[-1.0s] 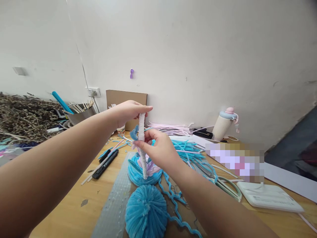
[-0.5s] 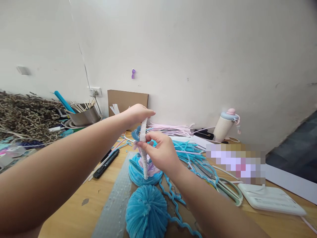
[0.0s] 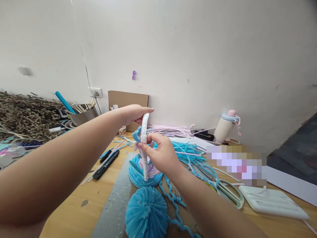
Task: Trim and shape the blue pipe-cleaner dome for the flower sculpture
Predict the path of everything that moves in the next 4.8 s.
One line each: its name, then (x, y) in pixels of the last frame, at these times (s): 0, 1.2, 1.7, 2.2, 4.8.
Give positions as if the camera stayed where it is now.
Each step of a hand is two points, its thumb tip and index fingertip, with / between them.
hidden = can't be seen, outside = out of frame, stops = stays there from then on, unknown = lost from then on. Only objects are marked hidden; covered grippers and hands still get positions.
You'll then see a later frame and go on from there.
pipe-cleaner flower sculpture with white stem and round blue base: (144, 157) (144, 153) (143, 153) (144, 154) (138, 151)
left hand: (155, 111)/(146, 118) (177, 115)/(166, 120) unknown
right hand: (139, 144)/(141, 148) (139, 120)/(138, 122) (138, 121)/(138, 124) (138, 120)/(139, 125) (162, 165)/(162, 160)

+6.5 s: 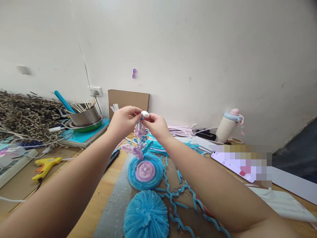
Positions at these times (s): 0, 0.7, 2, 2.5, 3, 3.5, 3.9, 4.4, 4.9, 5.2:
blue pipe-cleaner dome with bead strands: (146, 215) (146, 215) (146, 215) (146, 215) (142, 233) outside outside (145, 176) (150, 217) (151, 211)
left hand: (143, 115)/(143, 115) (143, 121)/(138, 120) (143, 121)/(138, 120) (125, 173)/(123, 161) outside/(134, 197) (135, 207)/(134, 185) (125, 211)/(132, 201) (131, 181)/(131, 195) (136, 179)/(139, 170) (142, 188)/(142, 184)
right hand: (139, 120)/(143, 121) (147, 118)/(142, 113) (139, 116)/(141, 117) (166, 174)/(162, 166) (176, 226)/(167, 209) (167, 207)/(161, 201) (175, 232)/(170, 230) (168, 168)/(164, 160) (164, 190)/(166, 191) (166, 222)/(164, 191)

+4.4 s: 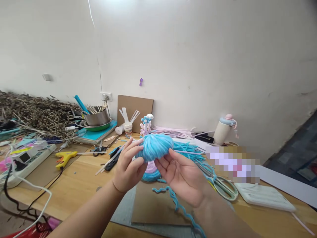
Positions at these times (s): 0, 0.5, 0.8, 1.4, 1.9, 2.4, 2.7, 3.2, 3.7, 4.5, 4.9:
pipe-cleaner flower sculpture with white stem and round blue base: (147, 129) (147, 129) (147, 129) (147, 129) (147, 129) (147, 129) (150, 149) (150, 149) (150, 149) (153, 151) (153, 151)
blue pipe-cleaner dome with bead strands: (155, 147) (156, 182) (156, 187) (117, 154) (152, 144) (152, 133) (153, 131) stops
left hand: (142, 160)/(143, 166) (144, 164)/(146, 157) (147, 175)/(147, 172) (108, 157)/(102, 161) (137, 153)/(142, 147) (134, 120)/(140, 114) (144, 114)/(152, 115) (144, 114)/(153, 115) (143, 115)/(151, 114) (140, 132)/(145, 133) (137, 129)/(143, 129)
right hand: (169, 149)/(166, 145) (166, 172)/(167, 173) (166, 199)/(165, 178) (174, 187)/(174, 190) (165, 145)/(161, 141) (165, 135)/(162, 131) (166, 133)/(163, 130) (166, 132)/(164, 130) (166, 134)/(164, 131) (166, 135)/(163, 132) (159, 142)/(160, 139)

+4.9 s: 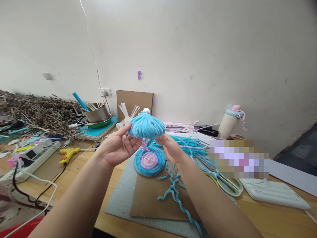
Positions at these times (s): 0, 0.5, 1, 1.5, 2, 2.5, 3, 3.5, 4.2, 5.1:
blue pipe-cleaner dome with bead strands: (147, 126) (149, 130) (147, 130) (147, 130) (146, 130) (146, 130) (144, 130) (140, 126) (139, 124) (149, 139)
left hand: (132, 125)/(138, 124) (133, 127)/(138, 125) (132, 128)/(136, 125) (131, 128)/(136, 126) (131, 128)/(135, 125) (130, 127)/(135, 124) (129, 129)/(133, 125) (125, 126)/(129, 124) (122, 126)/(126, 123) (129, 134)/(138, 129)
right hand: (156, 138)/(157, 135) (152, 140)/(150, 141) (159, 135)/(155, 151) (151, 152)/(151, 149) (168, 156)/(170, 156) (156, 146)/(154, 146) (159, 152)/(157, 158) (158, 162)/(155, 161) (159, 165)/(150, 159) (169, 161)/(170, 118)

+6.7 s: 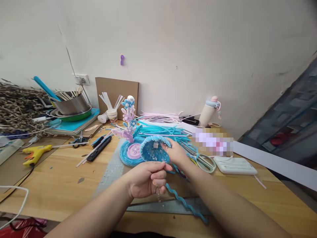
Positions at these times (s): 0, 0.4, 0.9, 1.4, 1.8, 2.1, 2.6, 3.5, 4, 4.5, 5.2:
blue pipe-cleaner dome with bead strands: (156, 150) (149, 148) (129, 157) (129, 157) (129, 157) (129, 157) (129, 157) (138, 162) (136, 159) stops
scissors with red and yellow handles: (182, 169) (182, 169) (182, 169) (182, 169) (182, 169) (182, 169) (182, 169) (182, 169) (179, 157) (180, 158) (195, 148)
left hand: (166, 163)/(171, 170) (163, 155)/(171, 156) (143, 150)/(149, 147) (139, 151)/(144, 144) (146, 153)/(154, 148) (153, 156)/(160, 154) (151, 159)/(155, 155) (150, 151)/(151, 150) (141, 144)/(141, 139) (142, 145)/(140, 144) (144, 149)/(142, 146)
right hand: (160, 143)/(158, 139) (155, 152)/(154, 151) (190, 155)/(189, 156) (186, 157)/(185, 159) (149, 168)/(150, 159) (151, 163)/(153, 164) (155, 162)/(157, 164) (157, 169)/(154, 167) (186, 160)/(187, 163) (186, 166)/(184, 161) (204, 145)/(191, 153)

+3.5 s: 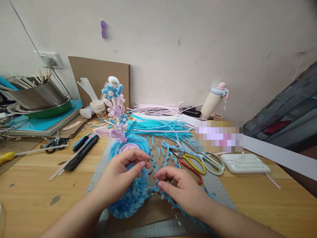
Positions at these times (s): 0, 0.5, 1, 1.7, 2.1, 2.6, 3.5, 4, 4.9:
blue pipe-cleaner dome with bead strands: (129, 193) (125, 190) (121, 192) (121, 193) (123, 195) (124, 192) (123, 190) (122, 189) (118, 183)
scissors with red and yellow handles: (187, 162) (186, 163) (186, 163) (215, 156) (175, 196) (171, 198) (169, 196) (168, 197) (162, 202)
left hand: (148, 162)/(150, 160) (134, 153)/(134, 146) (135, 156)/(132, 154) (139, 160)/(136, 157) (140, 162)/(137, 155) (144, 170)/(145, 158) (146, 174)/(148, 160) (149, 174)/(147, 167) (147, 175)/(150, 179)
right hand: (158, 184)/(154, 180) (192, 163)/(193, 166) (192, 170)/(188, 162) (226, 151)/(205, 162) (179, 203)/(177, 219) (174, 203)/(174, 218) (172, 202)/(174, 221) (168, 204)/(172, 220) (166, 216)/(169, 223)

